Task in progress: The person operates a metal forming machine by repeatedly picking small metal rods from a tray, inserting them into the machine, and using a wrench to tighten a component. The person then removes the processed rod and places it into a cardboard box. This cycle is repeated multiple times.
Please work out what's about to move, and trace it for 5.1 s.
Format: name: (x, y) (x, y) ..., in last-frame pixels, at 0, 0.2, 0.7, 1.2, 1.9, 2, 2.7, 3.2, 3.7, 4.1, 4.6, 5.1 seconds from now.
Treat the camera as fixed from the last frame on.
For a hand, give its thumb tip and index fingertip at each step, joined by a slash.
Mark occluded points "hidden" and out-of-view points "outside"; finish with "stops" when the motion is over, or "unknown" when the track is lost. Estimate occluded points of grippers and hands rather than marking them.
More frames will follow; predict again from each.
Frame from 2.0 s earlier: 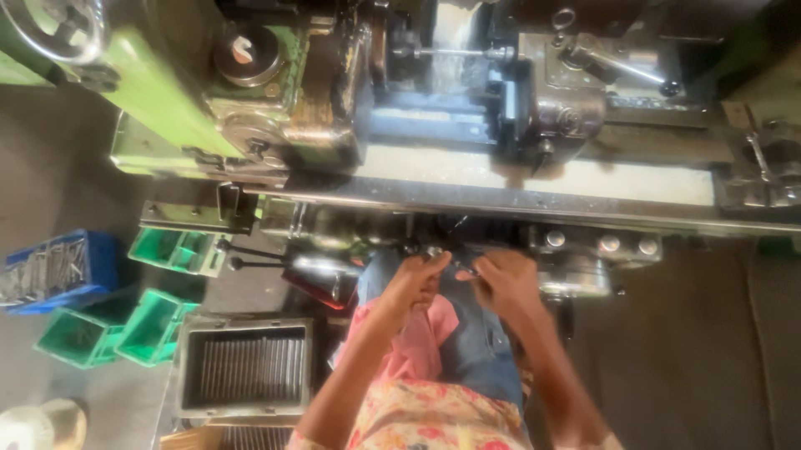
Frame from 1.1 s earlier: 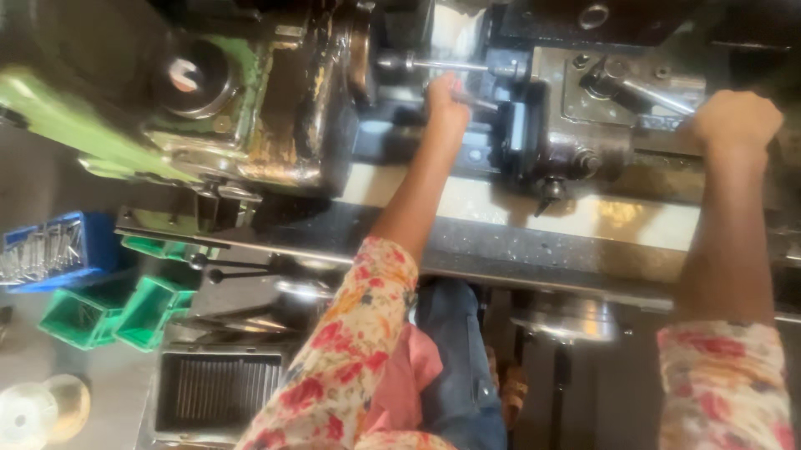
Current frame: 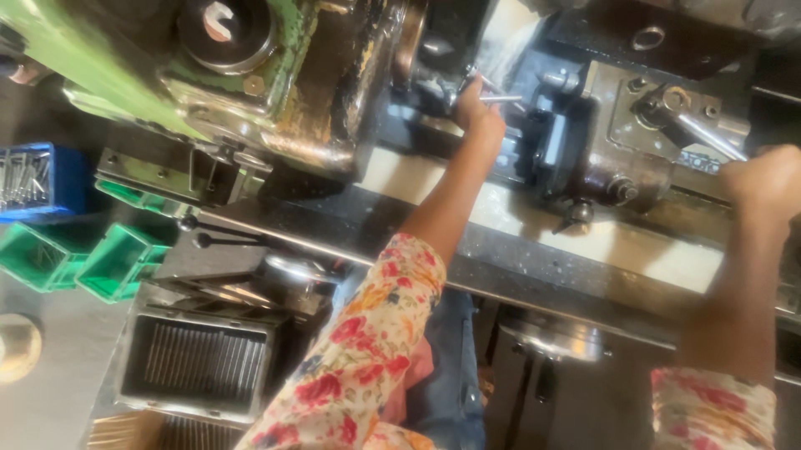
chrome lever with black knob: (708, 134) (709, 135) (710, 135) (689, 150) (703, 162) stops
small metal wrench: hidden hidden hidden hidden hidden hidden (420, 376) (414, 402) (412, 398) (413, 389) (414, 377) (475, 379)
steel rod: (488, 99) (487, 91) (488, 75) (489, 77) (437, 210) (430, 229) (376, 366) (345, 394) (370, 396) (344, 390) (381, 380) (243, 363)
steel rod: (496, 91) (498, 83) (500, 66) (507, 71) (508, 77) (508, 77) hidden hidden hidden hidden hidden hidden
small metal clamp collar: (452, 98) (451, 89) hidden hidden hidden hidden (379, 361) (374, 411) (376, 391) (369, 396) (396, 370) (447, 369)
small metal clamp collar: (472, 72) (472, 64) (463, 55) hidden hidden hidden hidden hidden hidden hidden hidden hidden
left hand: (473, 59)/(477, 66) (476, 54)/(482, 57) (501, 63)/(476, 47) (498, 57)/(469, 45) (459, 31)/(466, 45) (442, 61)/(441, 67) (402, 364)/(396, 367) (392, 411)/(370, 406) (399, 392)/(380, 387) (377, 383)/(380, 388) (381, 369)/(383, 369) (256, 369)/(239, 351)
right hand: (735, 171)/(747, 165) (737, 167)/(758, 154) (741, 169)/(758, 166) (716, 199)/(726, 195) (496, 338)/(481, 317) (518, 304)/(510, 290) (434, 360)/(420, 364) (420, 384)/(416, 403) (424, 382)/(415, 398) (403, 380)/(407, 398) (402, 375)/(411, 367) (464, 378)/(478, 377)

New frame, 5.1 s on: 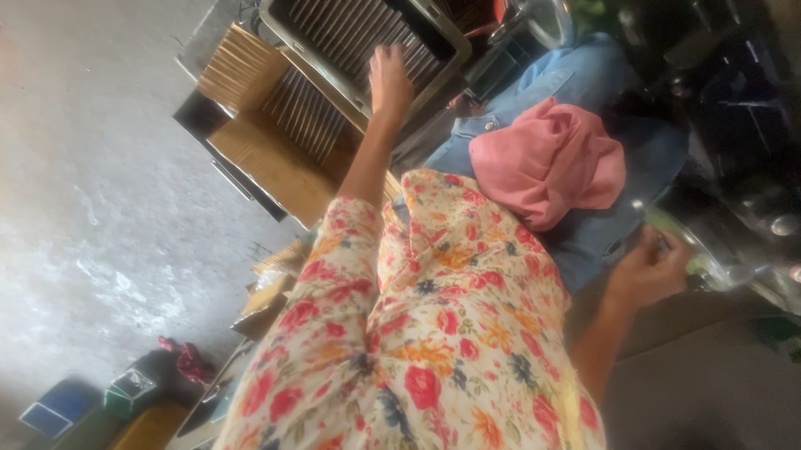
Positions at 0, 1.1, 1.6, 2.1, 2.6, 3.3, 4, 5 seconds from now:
small metal wrench: (658, 233) (625, 230) (619, 234) (589, 198) (631, 176) hidden hidden (613, 170)
steel rod: hidden hidden hidden (356, 67) (580, 138) (558, 130) (538, 123) (543, 144)
small metal clamp collar: (638, 206) (606, 212) (599, 212) (576, 180) (616, 145) (581, 130) (551, 118) (581, 117)
left hand: (407, 76)/(402, 43) (337, 119)/(322, 103) (345, 128)/(341, 123) (361, 61)/(369, 53) (579, 147)/(618, 132) (611, 188)/(638, 180) (557, 139)/(567, 117) (586, 134)/(587, 124)
right hand: (650, 225)/(659, 232) (621, 229)/(628, 235) (612, 230)/(621, 235) (589, 200)/(597, 197) (628, 168)/(636, 162) (607, 157)/(592, 148) (580, 172)/(587, 159) (605, 172)/(622, 159)

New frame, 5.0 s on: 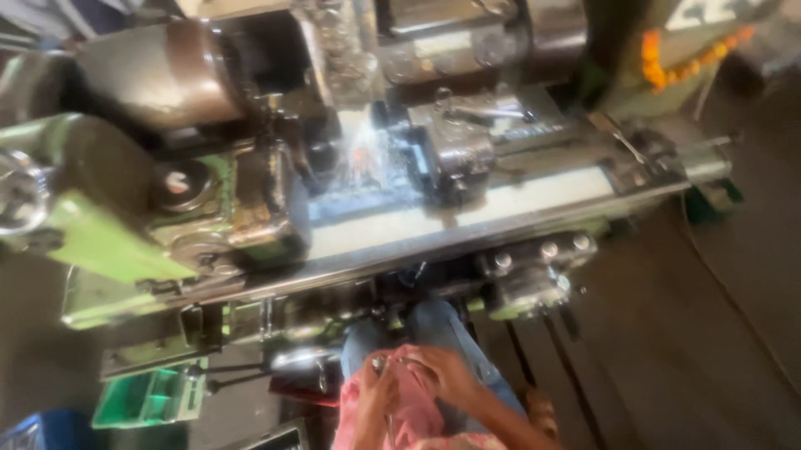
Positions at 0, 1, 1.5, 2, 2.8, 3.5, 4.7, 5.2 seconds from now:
small metal wrench: (411, 361) hidden hidden (427, 363) hidden hidden hidden hidden
steel rod: hidden hidden hidden (365, 135) (365, 135) (365, 135) (368, 151) (369, 151)
steel rod: (386, 395) (375, 427) (389, 411) (401, 409) (396, 274) (377, 150) (368, 143) (373, 144)
small metal clamp collar: (379, 364) (388, 390) (379, 374) (399, 365) (380, 239) hidden (346, 146) (346, 146)
small metal clamp collar: hidden hidden hidden hidden (334, 143) (334, 143) (342, 163) (345, 166)
left hand: (390, 364)/(388, 360) (397, 399)/(389, 377) (393, 376)/(392, 380) (406, 360)/(401, 375) (392, 240)/(402, 250) (368, 145)/(363, 127) (344, 140)/(346, 138) (343, 140)/(351, 137)
right hand: (410, 366)/(405, 354) (410, 380)/(399, 367) (411, 369)/(415, 354) (428, 365)/(430, 350) (516, 148)/(520, 157) (522, 128)/(531, 127) (534, 118)/(548, 112) (537, 118)/(550, 113)

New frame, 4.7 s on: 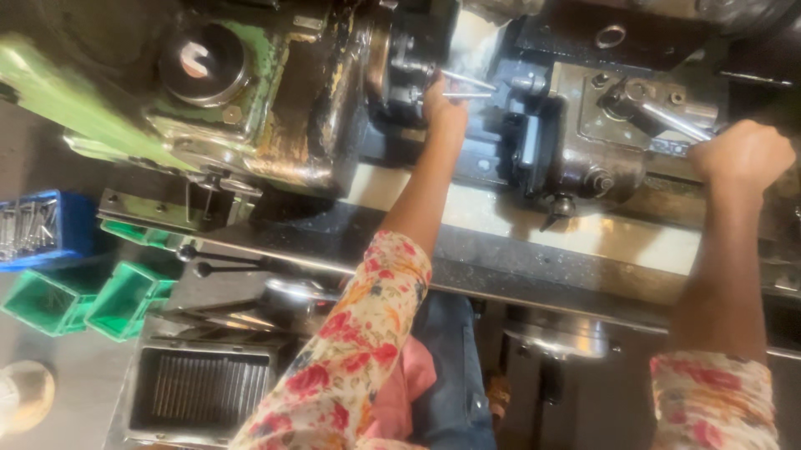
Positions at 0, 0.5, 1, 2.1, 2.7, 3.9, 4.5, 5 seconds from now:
chrome lever with black knob: (676, 121) (675, 123) (675, 122) (662, 134) (662, 132) stops
steel rod: (459, 95) (462, 96) (458, 93) (458, 86) (459, 86) (409, 128) (372, 378) (372, 411)
small metal clamp collar: (419, 96) (422, 102) hidden hidden hidden (399, 81) (372, 373) (374, 411)
left hand: (435, 63)/(439, 59) (435, 62)/(447, 61) (446, 61)/(439, 51) (465, 69)/(444, 54) (461, 69)/(450, 59) (413, 92)/(399, 89) (399, 363)/(392, 368) (403, 392)/(387, 384)
right hand: (704, 148)/(731, 149) (708, 151)/(732, 152) (708, 152)/(730, 155) (695, 174)/(704, 177) (699, 167)/(711, 168) (534, 277)/(544, 274) (430, 360)/(418, 362) (423, 372)/(416, 383)

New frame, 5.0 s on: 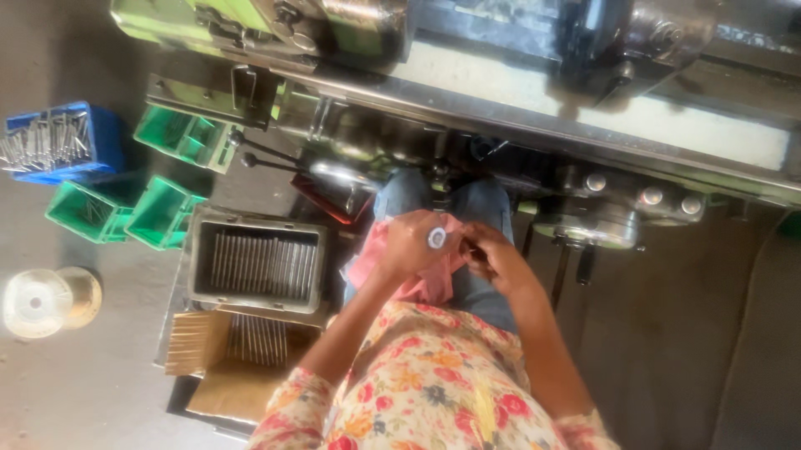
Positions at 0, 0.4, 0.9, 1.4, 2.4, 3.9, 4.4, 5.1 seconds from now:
small metal wrench: (471, 247) (455, 235) (482, 228) (549, 250) (558, 263) (442, 222) hidden hidden
steel rod: (434, 239) (415, 227) (425, 235) (299, 262) hidden hidden hidden hidden
steel rod: hidden hidden hidden hidden hidden (409, 233) (394, 233) (375, 232)
small metal clamp collar: (437, 238) (416, 224) (456, 215) (524, 242) (537, 261) (422, 216) hidden hidden
left hand: (458, 232)/(443, 226) (431, 213)/(435, 217) (427, 233)/(423, 226) (301, 267)/(292, 250) (301, 317)/(282, 313) (414, 210)/(422, 208) (420, 263)/(424, 254) (390, 228)/(386, 218)
right hand: (471, 227)/(464, 237) (444, 217)/(443, 226) (470, 225)/(478, 222) (534, 246)/(546, 246) (548, 262)/(557, 261) (434, 222)/(436, 215) (430, 247)/(441, 263) (417, 240)/(413, 232)

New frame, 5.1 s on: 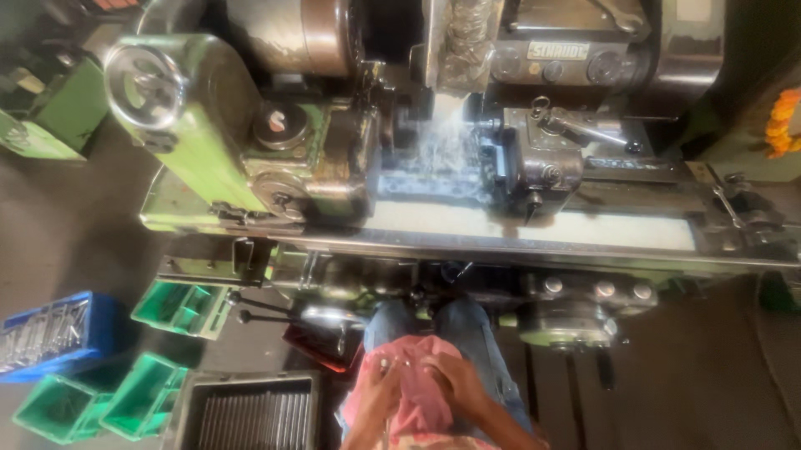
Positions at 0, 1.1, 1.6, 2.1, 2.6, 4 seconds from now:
small metal wrench: hidden (458, 355) (465, 343) (476, 346) hidden hidden
steel rod: (386, 373) (427, 375) (434, 381) (435, 380) (417, 340) (468, 156)
small metal clamp collar: hidden (426, 349) (437, 335) (438, 336) (405, 305) hidden
left hand: (400, 364)/(395, 355) (437, 350)/(440, 363) (448, 333)/(447, 353) (449, 339)/(444, 359) (416, 323)/(417, 313) (461, 135)/(452, 123)
right hand: (431, 372)/(425, 363) (454, 355)/(465, 347) (454, 342)/(476, 336) (468, 348)/(487, 342) (607, 195)/(611, 213) (634, 161)/(654, 159)

